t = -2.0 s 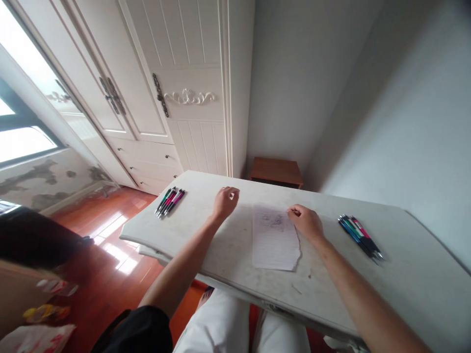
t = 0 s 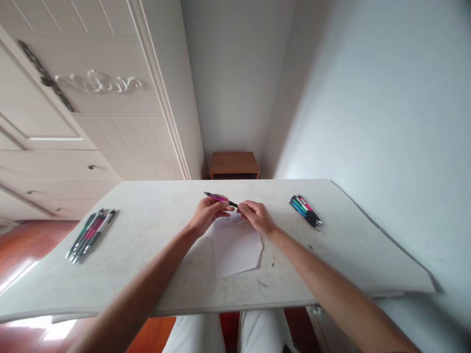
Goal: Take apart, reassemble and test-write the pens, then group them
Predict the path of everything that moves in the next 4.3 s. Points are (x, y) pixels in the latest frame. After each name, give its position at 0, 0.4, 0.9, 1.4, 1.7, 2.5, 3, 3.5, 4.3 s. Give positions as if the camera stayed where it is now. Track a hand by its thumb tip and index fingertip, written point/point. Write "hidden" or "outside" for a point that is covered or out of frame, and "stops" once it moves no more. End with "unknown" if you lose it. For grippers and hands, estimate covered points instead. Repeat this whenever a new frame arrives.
magenta pen barrel: (220, 199) (226, 197) (229, 200) (229, 202) (228, 202) (229, 202) (230, 204) (228, 204) (231, 201)
left hand: (229, 202)/(228, 201) (217, 196)/(216, 193) (217, 195)/(214, 206) (217, 195)/(208, 210) (216, 195)/(206, 210) (217, 201)/(219, 205) (217, 202)/(218, 209) (216, 198)/(217, 213) (222, 203)/(219, 198)
right hand: (239, 205)/(239, 216) (246, 197)/(250, 210) (251, 192)/(255, 209) stops

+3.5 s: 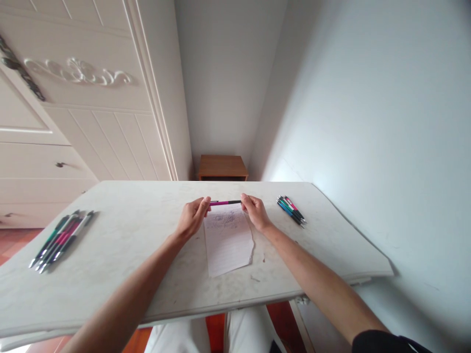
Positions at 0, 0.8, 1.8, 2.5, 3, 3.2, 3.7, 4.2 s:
left hand: (209, 198)/(209, 213) (215, 203)/(211, 199) (212, 201)/(210, 209) (203, 196)/(203, 206) stops
right hand: (243, 194)/(245, 210) (244, 191)/(247, 207) (244, 192)/(245, 207) (244, 198)/(243, 197) (251, 202)/(243, 200) (252, 200)/(243, 196) (251, 199)/(243, 194) (247, 201)/(240, 196)

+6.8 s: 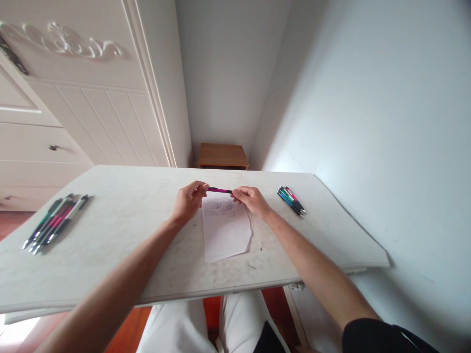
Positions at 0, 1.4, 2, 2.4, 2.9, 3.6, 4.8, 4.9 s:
left hand: (207, 186)/(207, 193) (208, 189)/(199, 202) (207, 180)/(204, 197) (212, 187)/(210, 193) (214, 190)/(209, 182) stops

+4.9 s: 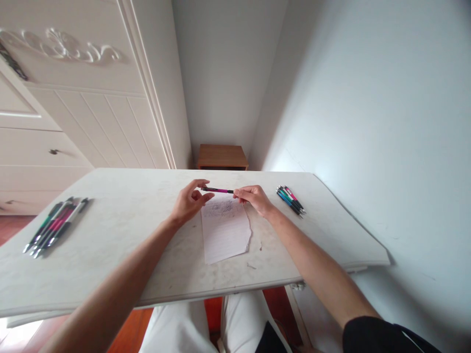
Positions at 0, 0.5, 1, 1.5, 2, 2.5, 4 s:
left hand: (214, 194)/(209, 184) (208, 188)/(209, 193) (208, 186)/(205, 201) (214, 193)/(210, 191) (207, 185)/(204, 201) (213, 192)/(211, 189) (212, 193)/(210, 191)
right hand: (233, 191)/(235, 200) (234, 192)/(235, 201) (233, 192)/(234, 200) (234, 191)/(235, 200) (234, 192)/(234, 195) (232, 193)/(233, 194) (241, 190)/(241, 185)

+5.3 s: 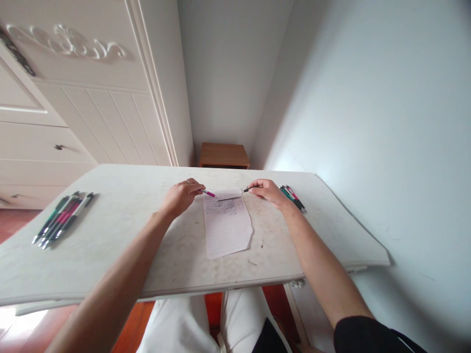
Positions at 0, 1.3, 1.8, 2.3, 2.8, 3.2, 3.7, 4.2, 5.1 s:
left hand: (200, 190)/(207, 190) (202, 193)/(202, 191) (207, 190)/(206, 186) (218, 203)/(218, 203) (217, 200)/(217, 202) (217, 200)/(217, 203) (214, 198)/(215, 200) (189, 184)/(193, 182) (193, 186)/(196, 186)
right hand: (249, 192)/(249, 190) (257, 195)/(253, 192) (253, 190)/(252, 190) (239, 198)/(236, 196) (237, 198)/(235, 200) (240, 197)/(238, 199) (246, 191)/(244, 194) (266, 180)/(264, 185) (263, 182)/(261, 187)

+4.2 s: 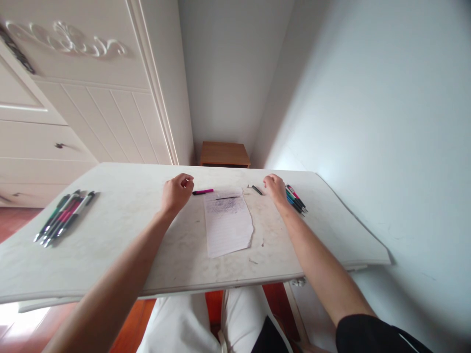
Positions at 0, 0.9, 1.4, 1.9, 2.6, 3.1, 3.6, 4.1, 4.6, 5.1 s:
magenta pen barrel: (204, 192) (204, 192) (205, 191) (191, 175) (169, 173) (190, 182) (196, 183) (194, 184) (167, 161) (165, 173)
left hand: (190, 182)/(193, 181) (194, 184)/(197, 184) (206, 191)/(206, 192) (206, 181)/(203, 181) (205, 179)/(202, 180) (212, 188)/(209, 187) (213, 189)/(211, 189) (214, 190)/(211, 189) (201, 176)/(201, 177) (207, 181)/(206, 183)
right hand: (267, 179)/(264, 184) (263, 181)/(262, 186) (253, 183)/(252, 189) (229, 195)/(227, 197) (218, 191)/(218, 194) (222, 185)/(223, 184) (220, 187)/(219, 187) (218, 190)/(218, 189) (231, 186)/(230, 183) (235, 197)/(233, 195)

